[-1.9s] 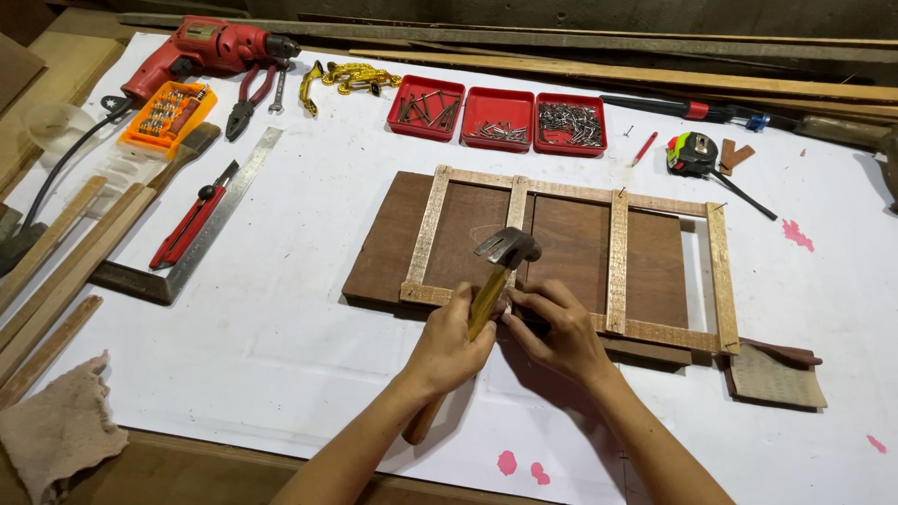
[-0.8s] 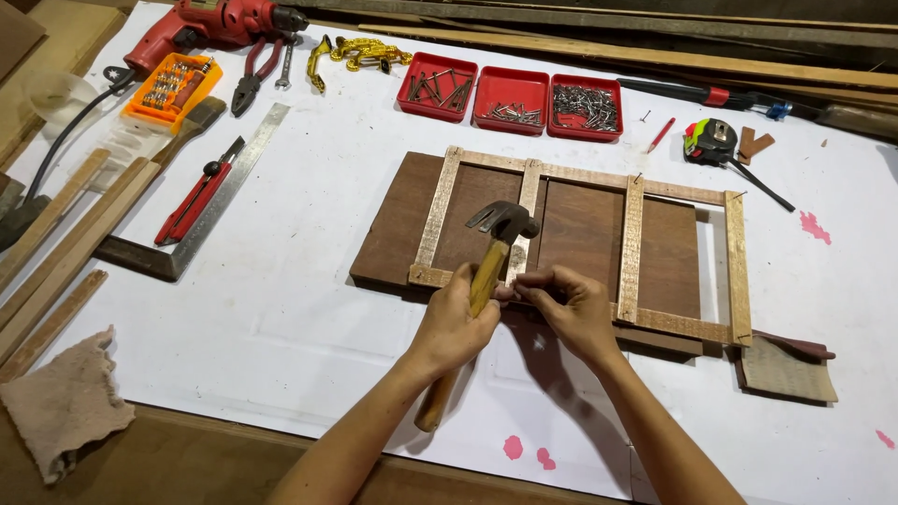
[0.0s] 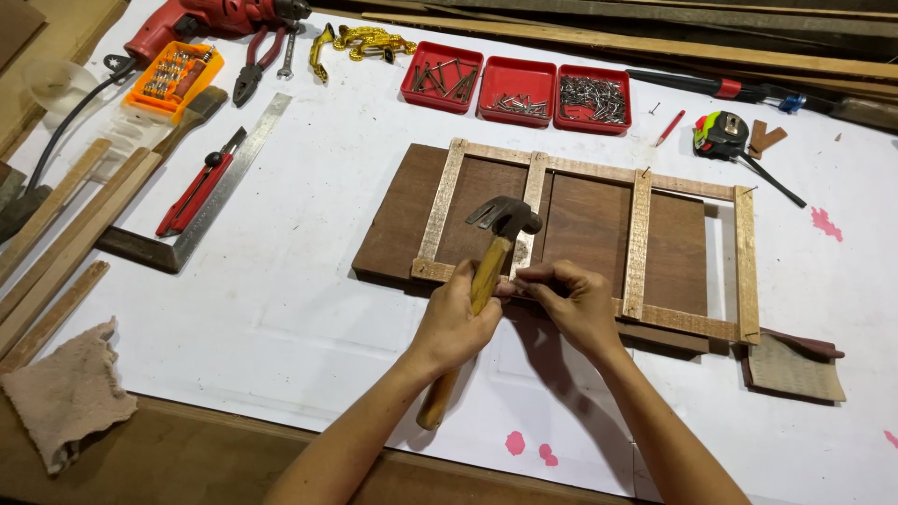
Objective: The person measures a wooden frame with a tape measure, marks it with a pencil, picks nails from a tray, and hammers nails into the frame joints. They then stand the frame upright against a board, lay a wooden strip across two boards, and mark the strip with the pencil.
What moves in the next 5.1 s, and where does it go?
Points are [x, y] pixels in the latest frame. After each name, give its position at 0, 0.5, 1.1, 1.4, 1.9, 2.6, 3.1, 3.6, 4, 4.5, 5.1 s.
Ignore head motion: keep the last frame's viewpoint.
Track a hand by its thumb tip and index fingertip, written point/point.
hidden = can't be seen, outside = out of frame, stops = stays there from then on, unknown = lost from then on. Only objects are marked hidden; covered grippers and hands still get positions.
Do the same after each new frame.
claw hammer with wooden handle: [480, 290] [478, 290] [473, 312] [467, 309] [439, 317] [432, 323] [433, 325] [429, 317] [436, 318] [435, 321] [433, 326]
left hand: [494, 299]/[493, 276] [493, 302]/[492, 278] [505, 301]/[487, 275] [490, 302]/[485, 276] [499, 296]/[487, 258] [496, 293]/[492, 259] [498, 294]/[491, 257] [487, 293]/[480, 269] [500, 295]/[487, 280] [504, 299]/[489, 281] [495, 302]/[485, 288]
right hand: [527, 286]/[522, 275] [528, 289]/[522, 277] [521, 283]/[541, 271] [519, 282]/[548, 264] [525, 282]/[553, 271] [527, 284]/[551, 269] [525, 286]/[547, 266] [522, 297]/[527, 276] stops

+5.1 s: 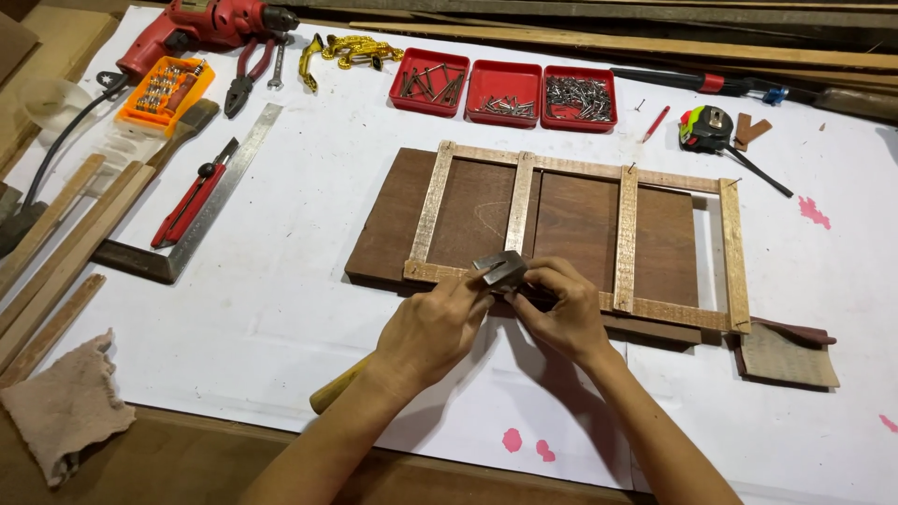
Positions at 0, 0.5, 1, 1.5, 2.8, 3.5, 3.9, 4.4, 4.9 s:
claw hammer with wooden handle: [424, 327] [413, 315] [421, 325] [424, 328] [428, 317] [565, 304] [671, 300] [810, 234] [835, 189]
left hand: [485, 301]/[474, 288] [476, 289]/[465, 281] [489, 299]/[480, 259] [487, 306]/[483, 258] [484, 295]/[472, 285] [580, 314]/[580, 277] [691, 312]/[691, 276] [834, 235]/[840, 205] [857, 183]/[862, 158]
right hand: [512, 294]/[519, 282] [512, 292]/[515, 271] [511, 293]/[516, 279] [513, 293]/[517, 286] [507, 294]/[512, 277] [587, 312]/[577, 299] [698, 308]/[691, 289] [849, 242]/[895, 229] [872, 192]/outside

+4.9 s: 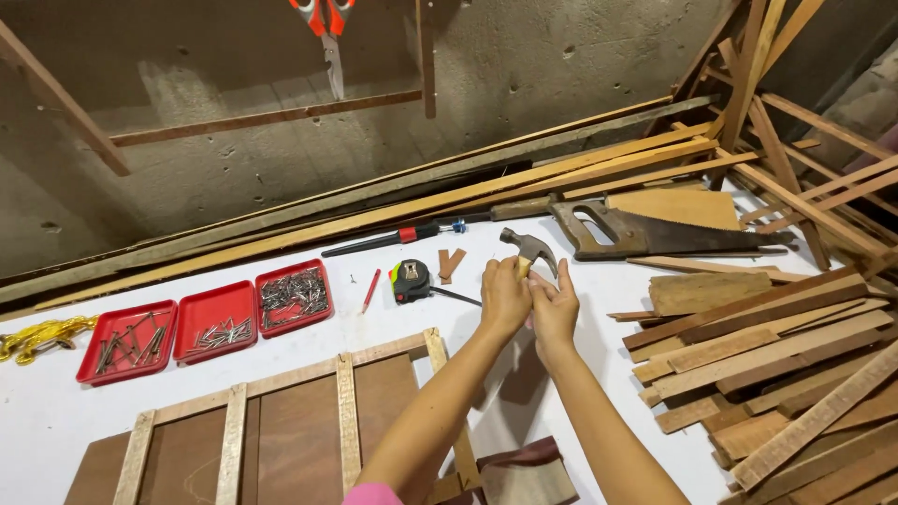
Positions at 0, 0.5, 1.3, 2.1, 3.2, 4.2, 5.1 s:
claw hammer with wooden handle: [516, 283] [502, 275] [487, 287] [487, 287] [487, 287] hidden hidden
ladder-shaped wooden frame: [292, 449] [292, 449] [292, 449] [292, 449] [286, 439] outside outside
left hand: [522, 279]/[515, 259] [511, 268]/[508, 258] [460, 289]/[461, 257] [264, 464]/[254, 441] [239, 501]/[232, 466] outside unknown
right hand: [534, 282]/[564, 260] [520, 267]/[523, 251] [468, 290]/[463, 271] [302, 466]/[303, 434] [337, 462]/[337, 408] outside outside

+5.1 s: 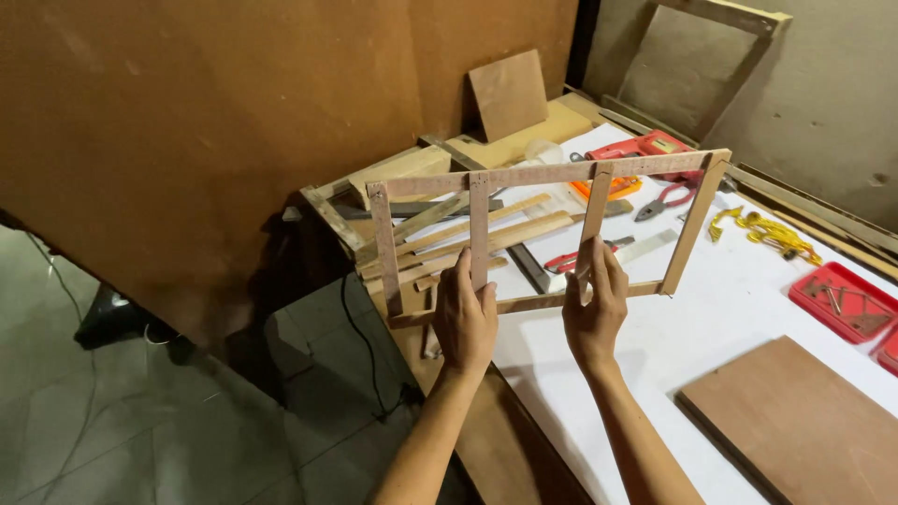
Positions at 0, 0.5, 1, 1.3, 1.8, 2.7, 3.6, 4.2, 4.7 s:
ladder-shaped wooden frame: [536, 241] [450, 182] [399, 132] [386, 120] [383, 123] [382, 116] [365, 114] stops
left hand: [493, 285]/[465, 251] [423, 234]/[397, 206] [383, 186]/[353, 160] [372, 175]/[342, 148] [369, 176]/[341, 151] [365, 174]/[337, 148] [360, 185]/[333, 162] stops
right hand: [571, 275]/[597, 239] [492, 211]/[503, 174] [440, 161]/[448, 123] [426, 147]/[431, 110] [425, 153]/[429, 116] [428, 157]/[425, 112] [416, 158]/[411, 119] [421, 169]/[411, 126] [422, 171]/[416, 134]

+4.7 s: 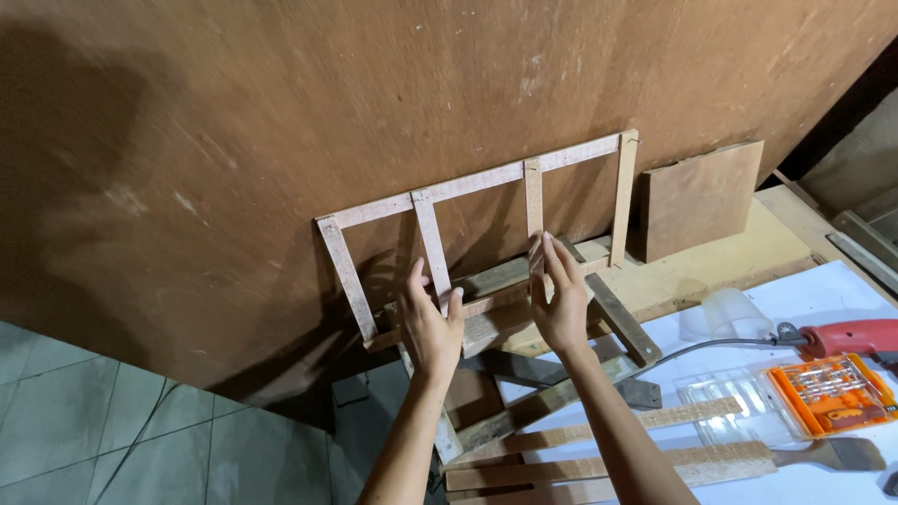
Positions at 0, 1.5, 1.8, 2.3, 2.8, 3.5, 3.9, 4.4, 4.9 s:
ladder-shaped wooden frame: [484, 241] [480, 212] stops
long light wooden strip: [624, 487] [624, 487] [624, 487] [624, 487] [624, 487] [624, 487] [624, 487] [624, 487] [600, 453]
left hand: [458, 292]/[419, 261] outside outside outside outside outside outside outside [602, 436]/[605, 428]
right hand: [539, 279]/[544, 234] outside outside outside outside outside outside outside [640, 463]/[631, 438]

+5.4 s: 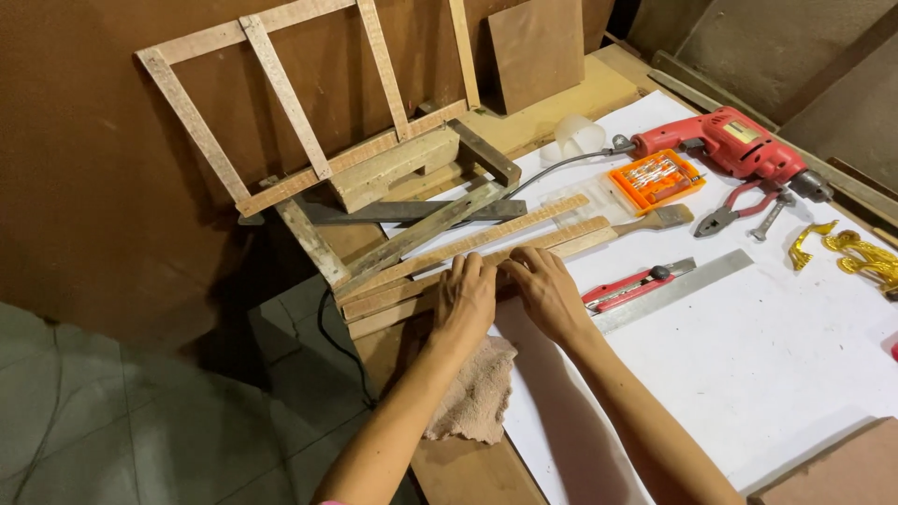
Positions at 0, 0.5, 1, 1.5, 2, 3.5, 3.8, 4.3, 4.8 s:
long light wooden strip: [484, 281] [525, 283] [725, 368] outside outside outside outside stops
left hand: [479, 286]/[487, 277] [521, 281]/[525, 278] [715, 372]/[739, 355] outside outside outside outside outside outside
right hand: [523, 278]/[504, 261] [565, 291]/[553, 269] [765, 401]/[763, 368] outside outside outside outside outside outside

